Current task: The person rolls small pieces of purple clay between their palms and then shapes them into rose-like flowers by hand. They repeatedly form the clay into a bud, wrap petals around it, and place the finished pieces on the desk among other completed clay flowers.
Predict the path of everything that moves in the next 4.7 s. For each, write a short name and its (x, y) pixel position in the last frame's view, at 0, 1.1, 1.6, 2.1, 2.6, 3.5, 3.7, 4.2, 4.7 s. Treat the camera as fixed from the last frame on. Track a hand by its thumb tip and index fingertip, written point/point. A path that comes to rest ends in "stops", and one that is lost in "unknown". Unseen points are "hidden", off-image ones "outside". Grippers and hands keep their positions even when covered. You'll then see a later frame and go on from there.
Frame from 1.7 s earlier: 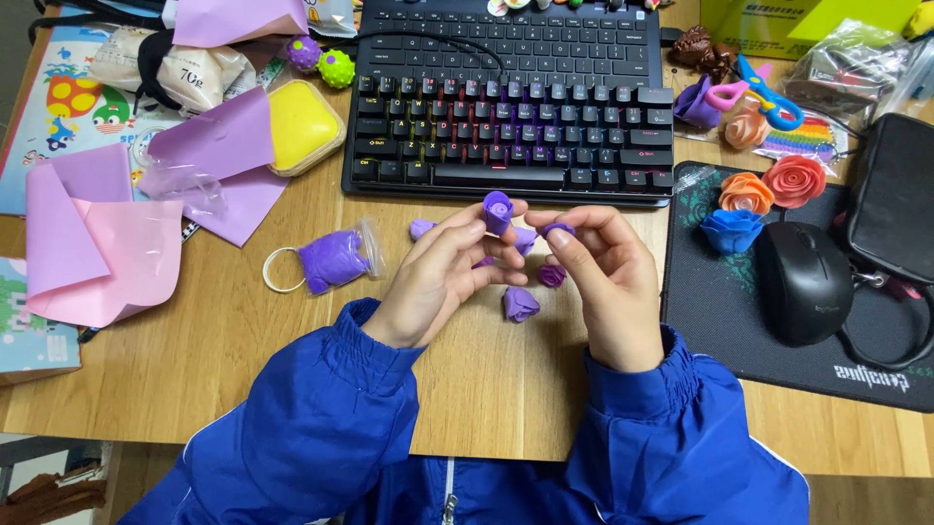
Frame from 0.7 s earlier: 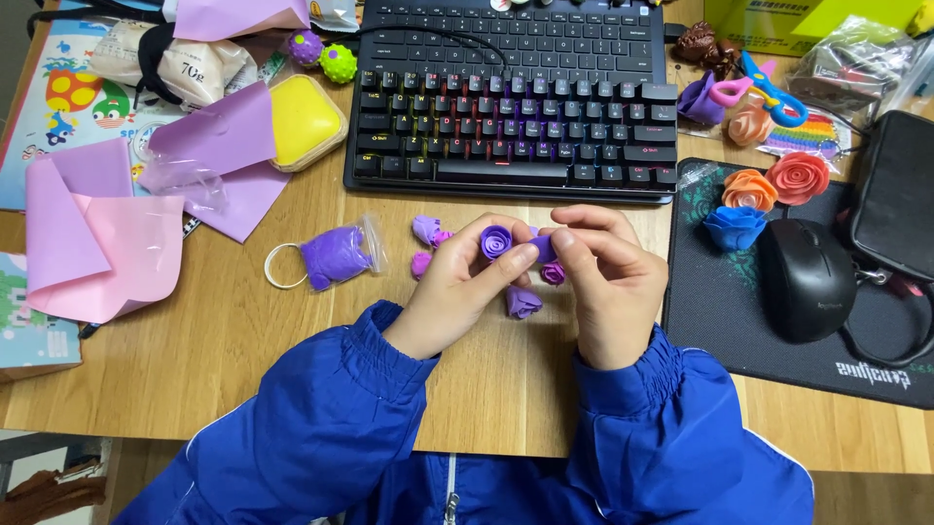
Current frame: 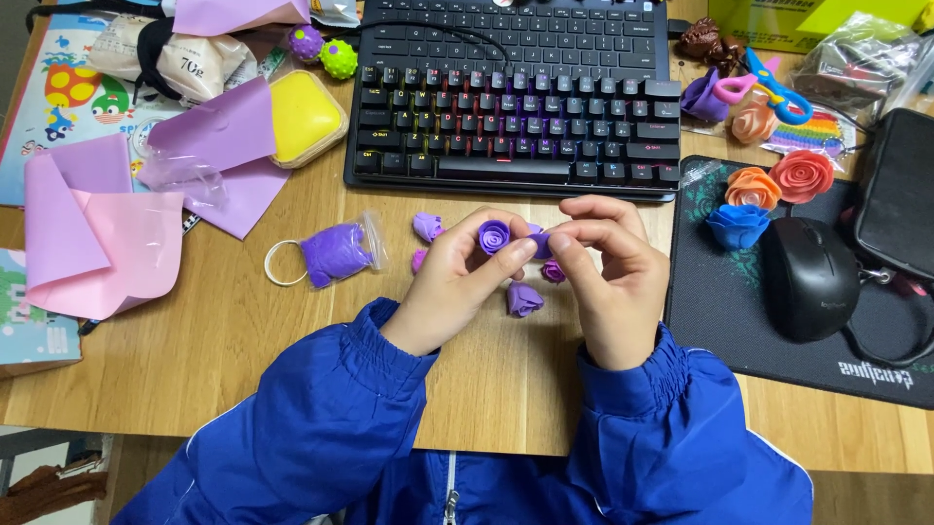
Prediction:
right hand: (554, 234)/(552, 230) (542, 233)/(546, 223) (551, 230)/(551, 222) (538, 242)/(540, 231) (542, 237)/(541, 222) (548, 234)/(546, 228) (532, 242)/(538, 213) (542, 241)/(541, 227) (542, 239)/(542, 230)

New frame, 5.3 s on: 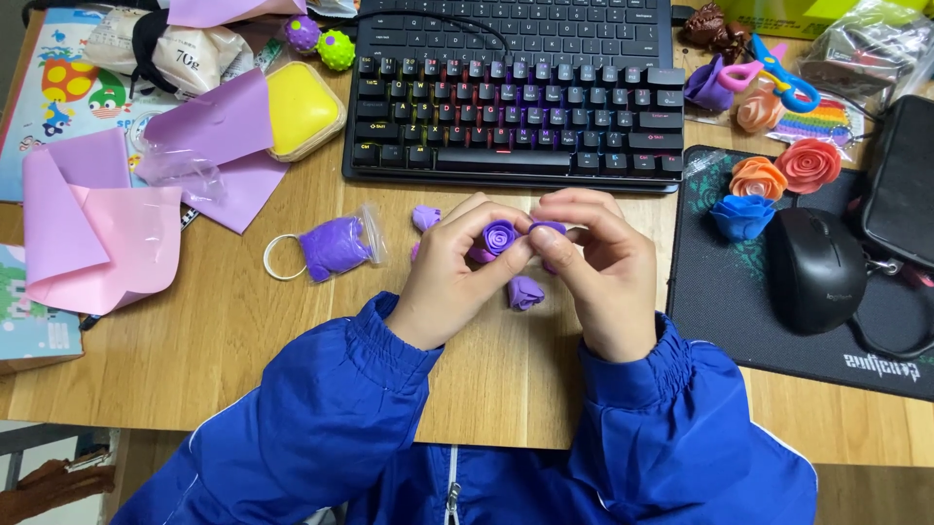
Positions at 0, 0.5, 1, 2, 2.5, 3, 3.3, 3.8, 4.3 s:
purple clay rose bud: (499, 236) (499, 237) (498, 237) (501, 238) (496, 232) (500, 235) (500, 216) (513, 212) (530, 213)
purple clay petal: (547, 229) (543, 226) (552, 228) (555, 228) (548, 225) (576, 212) (586, 203) (575, 204) (568, 201)
left hand: (536, 240)/(536, 228) (537, 239)/(538, 228) (536, 239)/(537, 229) (541, 242)/(543, 229) (535, 233)/(536, 227) (541, 239)/(540, 230) (531, 238)/(539, 204) (535, 240)/(514, 162) (539, 242)/(528, 195)
right hand: (531, 232)/(536, 207) (543, 230)/(543, 220) (540, 232)/(541, 222) (545, 231)/(543, 222) (592, 206)/(542, 198) (586, 204)/(565, 204) (591, 199)/(572, 190) (565, 212)/(574, 186) (568, 208)/(568, 191)

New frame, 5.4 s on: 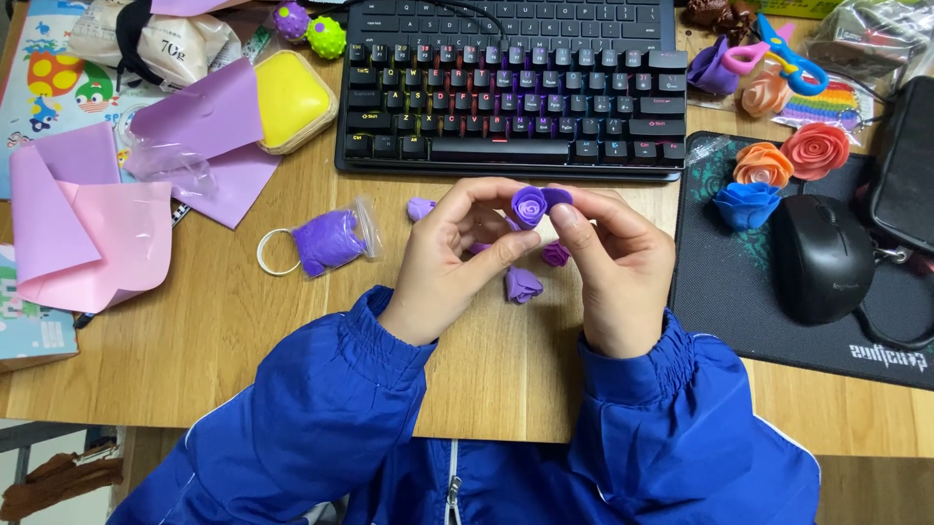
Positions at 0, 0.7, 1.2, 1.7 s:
purple clay petal: (556, 198) (552, 201) (551, 200) (537, 194)

